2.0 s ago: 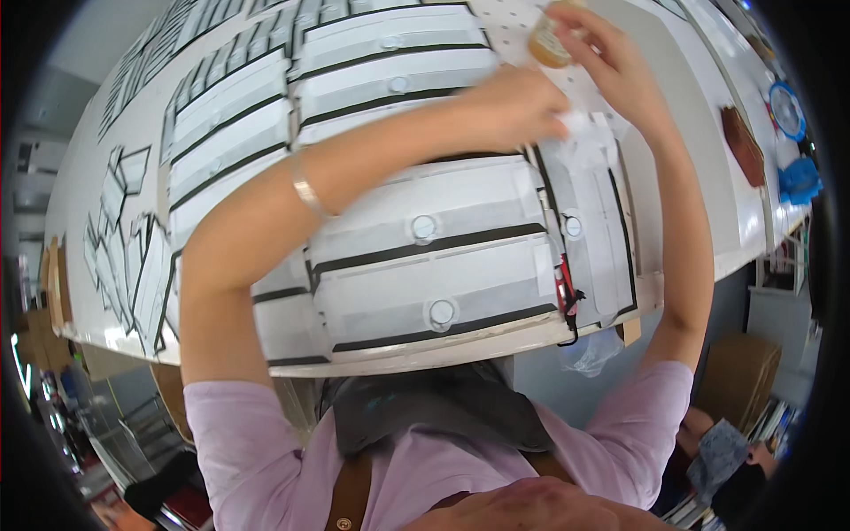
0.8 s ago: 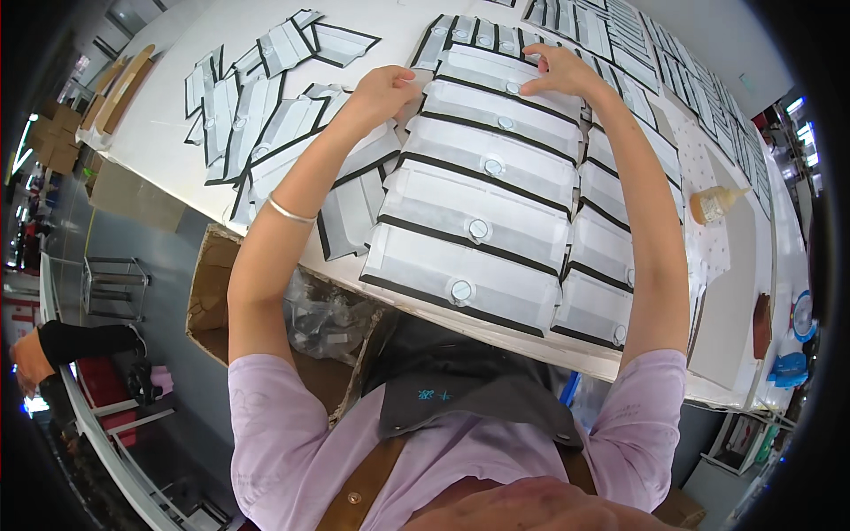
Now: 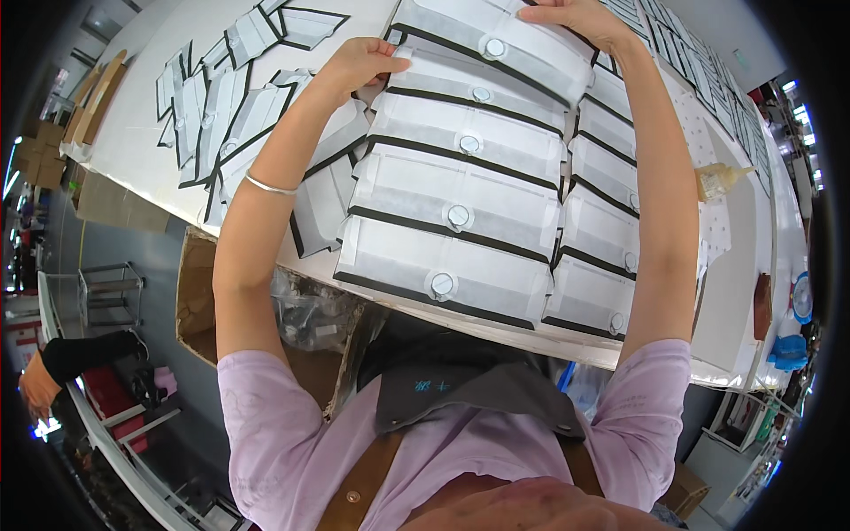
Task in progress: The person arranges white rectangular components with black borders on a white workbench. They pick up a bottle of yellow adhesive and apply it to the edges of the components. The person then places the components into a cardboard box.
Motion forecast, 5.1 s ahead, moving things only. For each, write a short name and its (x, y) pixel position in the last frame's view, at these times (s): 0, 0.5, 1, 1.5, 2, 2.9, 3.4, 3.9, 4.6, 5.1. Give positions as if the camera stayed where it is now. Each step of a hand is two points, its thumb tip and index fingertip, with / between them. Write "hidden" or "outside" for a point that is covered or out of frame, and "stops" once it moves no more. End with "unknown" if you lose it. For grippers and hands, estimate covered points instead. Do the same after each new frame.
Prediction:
white black-edged panel: (467, 130) (467, 130) (464, 132) (158, 160) (326, 210) (314, 182) (306, 152) (283, 153) (271, 182) (267, 223)
white black-edged panel: (478, 86) (477, 95) (479, 58) (456, 101) (467, 117) (470, 115) (469, 117) (477, 116) (485, 115) (485, 115)
white black-edged panel: (494, 32) (486, 59) (509, 34) (465, 54) (466, 76) (473, 72) (472, 75) (479, 78) (495, 81) (495, 81)
left hand: (410, 66)/(398, 63) (410, 64)/(402, 53) (407, 99)/(397, 87) (99, 173)/(97, 164) (242, 159)/(264, 161) (266, 138)/(295, 127) (242, 121)/(262, 118) (233, 106)/(240, 95) (164, 128)/(231, 96) (316, 158)/(312, 104)
right hand: (519, 17)/(514, 10) (495, 61)/(494, 40) (523, 23)/(526, 9) (485, 53)/(479, 40) (484, 78)/(472, 64) (494, 75)/(483, 60) (491, 79)/(482, 63) (497, 81)/(494, 65) (301, 143)/(298, 127) (320, 193)/(313, 193)

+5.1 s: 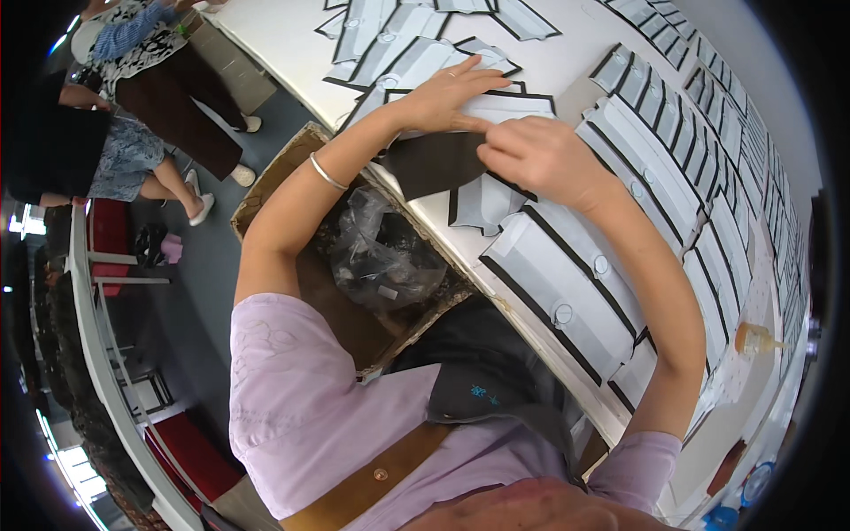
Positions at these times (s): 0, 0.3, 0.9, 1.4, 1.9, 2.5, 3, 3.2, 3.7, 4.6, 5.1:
white black-edged panel: (445, 157) (579, 132) (765, 271) (784, 299) (772, 331) (766, 348) (693, 428) (696, 424) (705, 428) stops
left hand: (483, 130)/(506, 85) (471, 113)/(480, 76) (482, 156)/(495, 113) (445, 113)/(459, 80) (649, 176)/(658, 155) (659, 443)/(667, 459) (648, 485)/(653, 500) (645, 431)/(654, 427) (630, 358)/(638, 357) (600, 360)/(607, 356) (565, 127)/(569, 118)
right hand: (506, 163)/(504, 159) (587, 91)/(580, 65) unknown

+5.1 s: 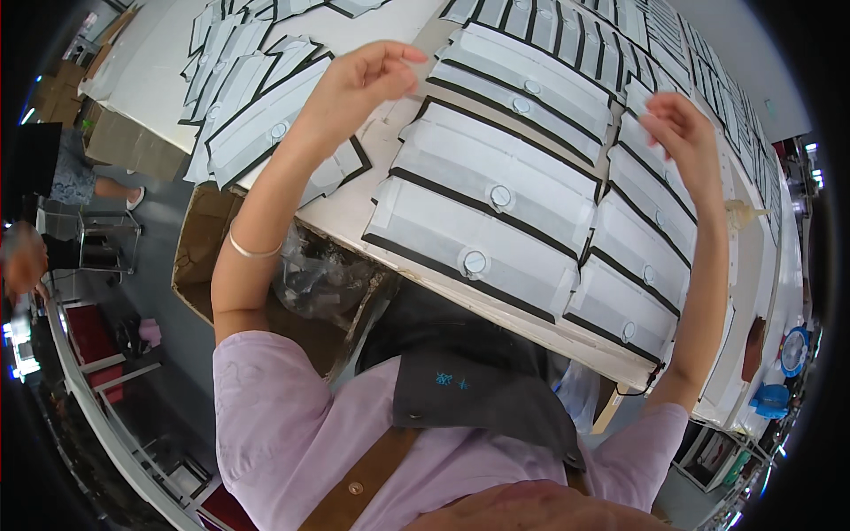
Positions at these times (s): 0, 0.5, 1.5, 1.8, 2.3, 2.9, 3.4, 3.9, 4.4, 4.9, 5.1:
white black-edged panel: (501, 170) (501, 170) (501, 170) (501, 170) (501, 170) (501, 170) (501, 170) (495, 169) (478, 170) (519, 36) (498, 40)
white black-edged panel: (518, 105) (518, 105) (518, 105) (518, 105) (492, 94) (472, 105) stops
white black-edged panel: (529, 73) (526, 79) (510, 70) (501, 68) (506, 62) (490, 71) stops
left hand: (415, 77)/(424, 65) (444, 34)/(431, 21) (458, 51)/(433, 22) (458, 51)/(433, 25) (431, 43)/(408, 9) (417, 59)/(406, 17) (414, 104)/(396, 86) (427, 138)/(411, 141) (400, 160)/(397, 146) (399, 205)/(389, 147) (402, 207)/(393, 146)
right hand: (647, 119)/(647, 112) (459, 29)/(463, 32) (479, 33)/(469, 24) (487, 43)/(468, 37) (555, 129)/(536, 119) (552, 150)/(539, 135) (550, 199)/(575, 166) (544, 198)/(566, 176) (523, 158)/(523, 127) (538, 16)/(539, 13) (519, 33)/(512, 22)

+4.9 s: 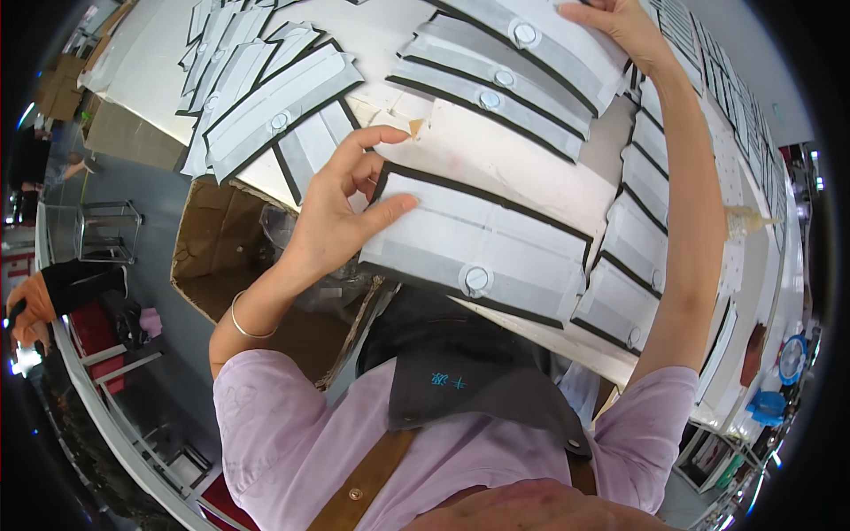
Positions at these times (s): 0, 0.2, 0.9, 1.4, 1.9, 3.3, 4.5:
white black-edged panel: (475, 250) (471, 249) (481, 81) (516, 5) (562, 37) stops
white black-edged panel: (538, 29) (513, 31) (521, 53) stops
white black-edged panel: hidden hidden hidden (641, 201) (641, 201) (651, 201) (658, 211)
white black-edged panel: hidden hidden hidden (645, 156) (645, 156) (645, 162) (653, 182)
white black-edged panel: hidden hidden hidden hidden (673, 129) (667, 138) (671, 148)
left hand: (407, 204)/(398, 142) (410, 207)/(402, 141) (422, 39)/outside outside outside (636, 201)/(643, 168) (621, 244)/(649, 196)
right hand: (559, 10)/(560, 7) (536, 26)/(530, 14) (541, 63)/(523, 37) (570, 31)/(570, 12) (675, 124)/(674, 99) (687, 162)/(681, 144) (688, 179)/(680, 155)

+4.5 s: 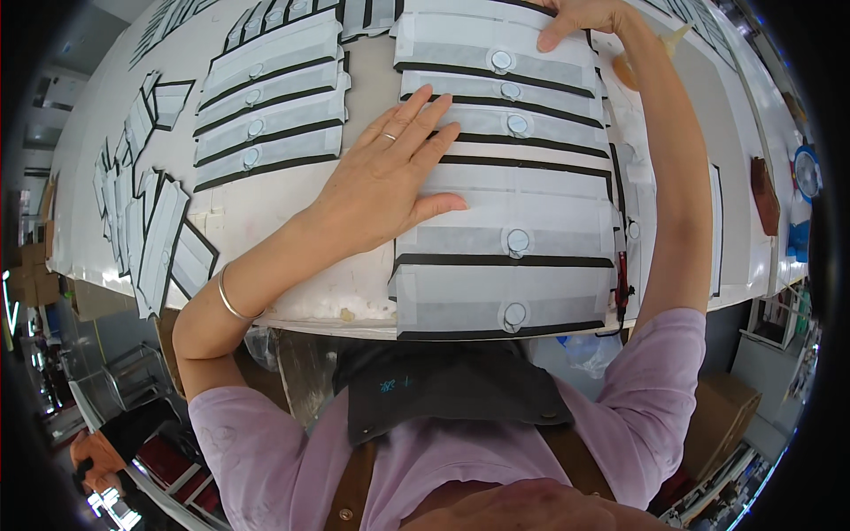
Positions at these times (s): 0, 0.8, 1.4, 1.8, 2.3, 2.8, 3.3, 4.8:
white black-edged panel: (505, 300) (505, 300) (505, 300) (506, 330) (505, 305) (457, 293) (441, 283) (441, 283)
white black-edged panel: (511, 215) (511, 215) (511, 215) (504, 250) (508, 17) outside (708, 41) outside
white black-edged panel: (494, 38) (495, 58) stops
left hand: (456, 206)/(459, 127) (527, 284)/(511, 183) (510, 334)/(512, 255) (439, 350)/(450, 305) (455, 323)/(452, 240) (394, 273)/(369, 248) (459, 90)/(444, 34) (504, 31)/(482, 27)
right hand: (544, 55)/(525, 35) (683, 183)/(663, 131) (641, 273)/(652, 245) (575, 273)/(598, 236) (579, 4)/outside unknown

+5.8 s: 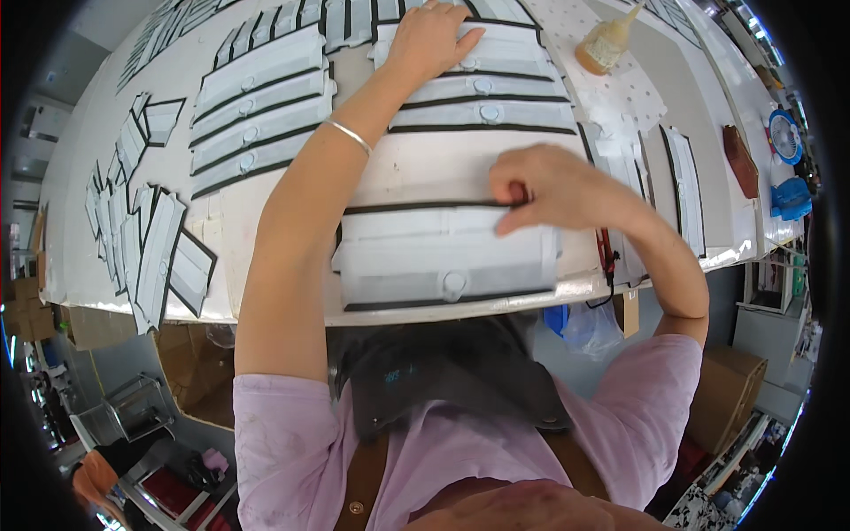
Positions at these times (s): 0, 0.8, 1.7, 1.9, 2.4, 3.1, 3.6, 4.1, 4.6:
white black-edged panel: (684, 189) (684, 189) (684, 189) (684, 189) (684, 189) (684, 189) (684, 189) (698, 201) (687, 229)
white black-edged panel: (449, 256) outside outside outside outside outside stops
left hand: (480, 32)/(462, 19) (498, 36)/(481, 27) (501, 48)/(488, 22) (502, 47)/(487, 19) (497, 45)/(481, 18) (499, 45)/(484, 17) (487, 32)/(479, 11) outside (586, 133)/(575, 109)
right hand: (508, 227)/(520, 197) outside outside (513, 1)/outside (525, 8)/outside (527, 15)/outside (693, 149)/(700, 142) (688, 227)/(703, 220) (711, 232)/(716, 208)

